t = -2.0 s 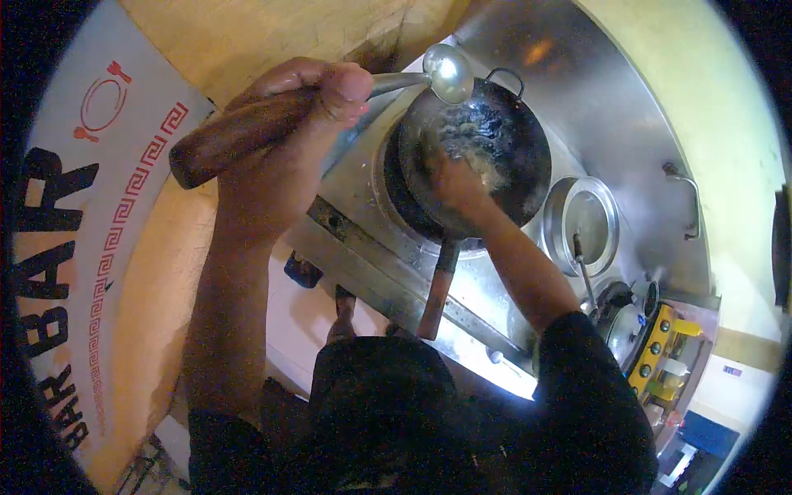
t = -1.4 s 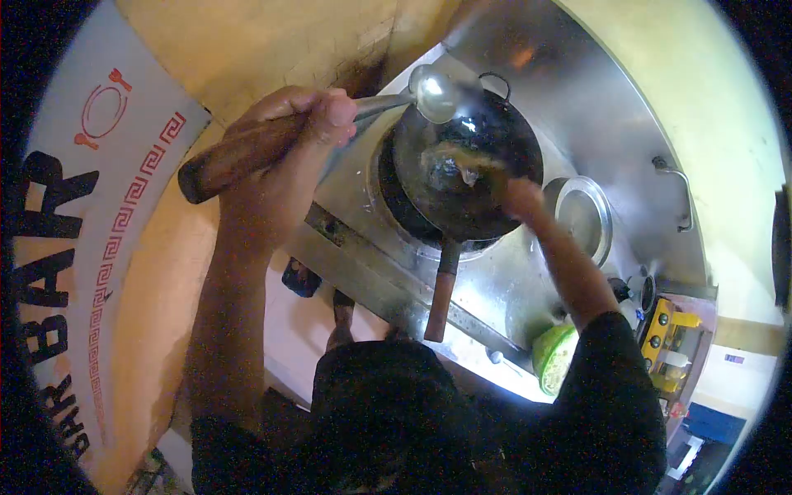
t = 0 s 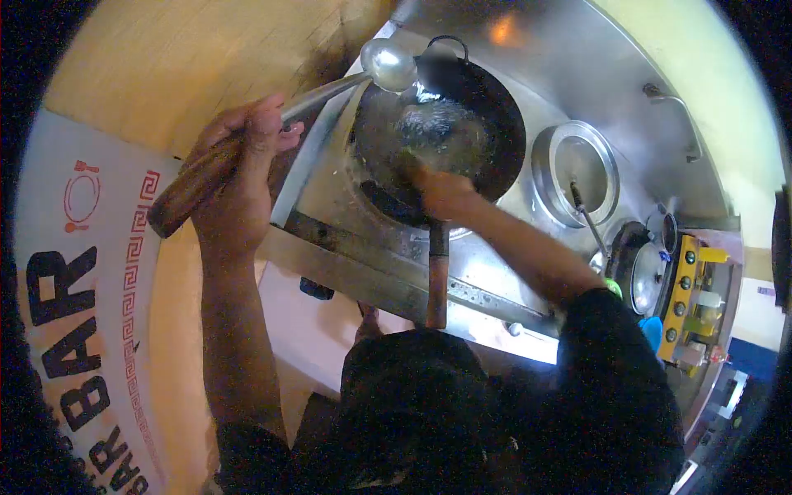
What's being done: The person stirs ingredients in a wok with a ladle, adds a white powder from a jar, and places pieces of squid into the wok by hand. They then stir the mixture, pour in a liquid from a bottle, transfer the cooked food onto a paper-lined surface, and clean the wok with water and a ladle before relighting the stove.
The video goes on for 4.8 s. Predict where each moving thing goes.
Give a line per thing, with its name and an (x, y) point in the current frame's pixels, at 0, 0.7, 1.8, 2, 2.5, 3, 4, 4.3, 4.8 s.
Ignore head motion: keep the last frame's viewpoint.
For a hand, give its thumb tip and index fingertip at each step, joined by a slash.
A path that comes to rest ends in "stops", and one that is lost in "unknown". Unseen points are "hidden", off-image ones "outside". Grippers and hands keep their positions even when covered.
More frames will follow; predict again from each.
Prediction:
steel ladle with wooden handle: (316, 98) (352, 130) (396, 184) (415, 196) (412, 216) (283, 118) (298, 89) (313, 103) (397, 197)
wok scrubbing brush: (411, 170) (488, 117) (474, 133) (464, 137) (453, 145) (390, 163) (470, 138) (439, 128) (584, 176)
left hand: (263, 110)/(273, 110) (313, 143)/(314, 147) (393, 224)/(384, 212) (407, 266)/(406, 257) (397, 306)/(398, 297) (221, 153)/(227, 151) (236, 115)/(244, 112) (290, 120)/(286, 127) (419, 245)/(412, 244)
right hand: (430, 182)/(422, 165) (495, 147)/(489, 123) (487, 145)/(484, 130) (484, 142)/(485, 127) (480, 151)/(478, 143) (410, 179)/(411, 174) (489, 164)/(487, 155) (476, 163)/(479, 160) (595, 203)/(603, 186)

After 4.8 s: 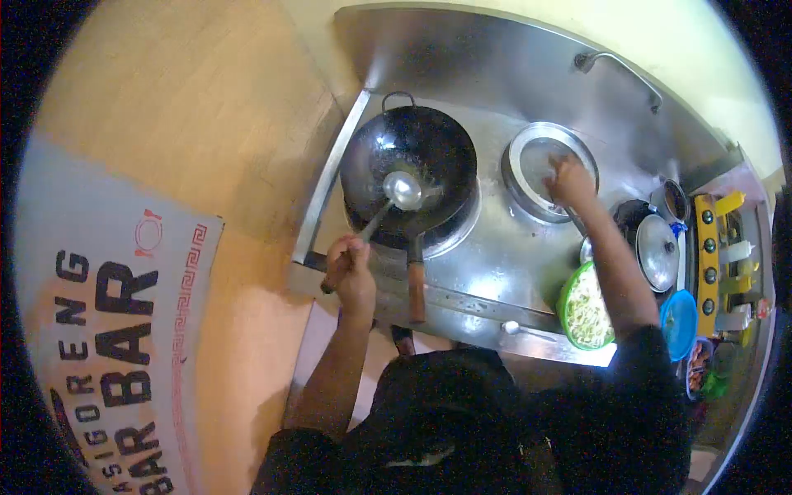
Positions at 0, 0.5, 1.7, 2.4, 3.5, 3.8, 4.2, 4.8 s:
steel ladle with wooden handle: (374, 224) (446, 224) (481, 281) (492, 290) (434, 228) (421, 220) stops
black wok with wooden handle: (408, 167) (409, 167) (458, 178) (491, 183) (408, 174) stops
left hand: (358, 240)/(358, 242) (429, 295)/(409, 263) (356, 318)/(351, 309) (366, 319)/(362, 306) (360, 287)/(371, 293) (429, 338)/(430, 341) (447, 317)/(440, 318) (423, 321)/(416, 319)
right hand: (540, 185)/(547, 167) (457, 277)/(454, 283) (486, 371)/(495, 343) (492, 391)/(497, 367) (434, 301)/(442, 283) (639, 397)/(635, 390) (677, 390)/(677, 396) (665, 407)/(664, 406)

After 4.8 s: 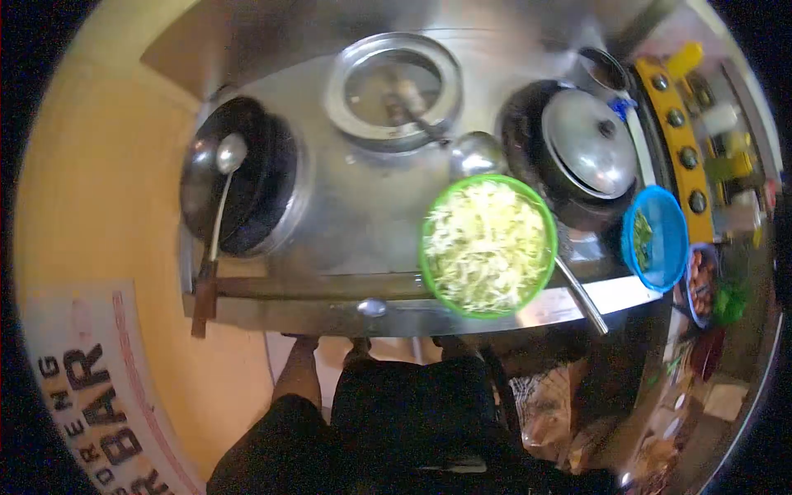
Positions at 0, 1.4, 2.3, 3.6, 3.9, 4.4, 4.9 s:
steel ladle with wooden handle: (217, 229) (137, 237) (148, 244) (159, 240) (159, 239) (175, 233) (214, 233)
black wok with wooden handle: (223, 171) (139, 180) (142, 192) (144, 199) (140, 200) (150, 195) (189, 201)
long green gas lighter: hidden (240, 204) (250, 208) (249, 209) (246, 206) (244, 204) (292, 332)
left hand: (322, 310)/(318, 309) (137, 330)/(138, 322) (147, 335)/(150, 328) (158, 333)/(159, 324) (158, 332)/(158, 324) (172, 325)/(173, 318) (205, 313)/(206, 313)
right hand: (665, 355)/(663, 352) (254, 201)/(265, 198) (261, 209)/(275, 205) (262, 212)/(277, 207) (263, 206)/(275, 202) (259, 209)/(269, 204) (309, 389)/(329, 358)

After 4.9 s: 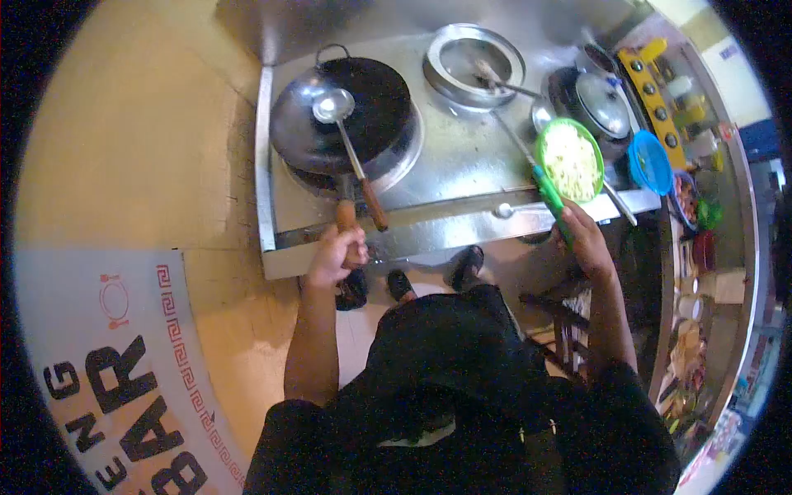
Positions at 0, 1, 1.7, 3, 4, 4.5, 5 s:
steel ladle with wooden handle: (354, 157) (354, 155) (354, 155) (354, 155) (319, 128) (288, 149) (299, 150)
black wok with wooden handle: (340, 118) (361, 108) (345, 110) (349, 111) (290, 89) (273, 99) (283, 101)
long green gas lighter: (540, 177) (590, 233) (514, 196) (534, 215) (397, 126) (390, 135) (392, 136)
left hand: (360, 231)/(359, 232) (429, 249)/(430, 253) (330, 236)/(352, 227) (427, 252)/(429, 254) (306, 229)/(305, 227) (292, 236)/(291, 234) (305, 241)/(304, 241)
right hand: (565, 209)/(552, 200) (612, 260)/(596, 253) (538, 223)/(530, 214) (557, 243)/(552, 235) (410, 125)/(414, 125) (409, 134)/(415, 135) (408, 137)/(414, 138)

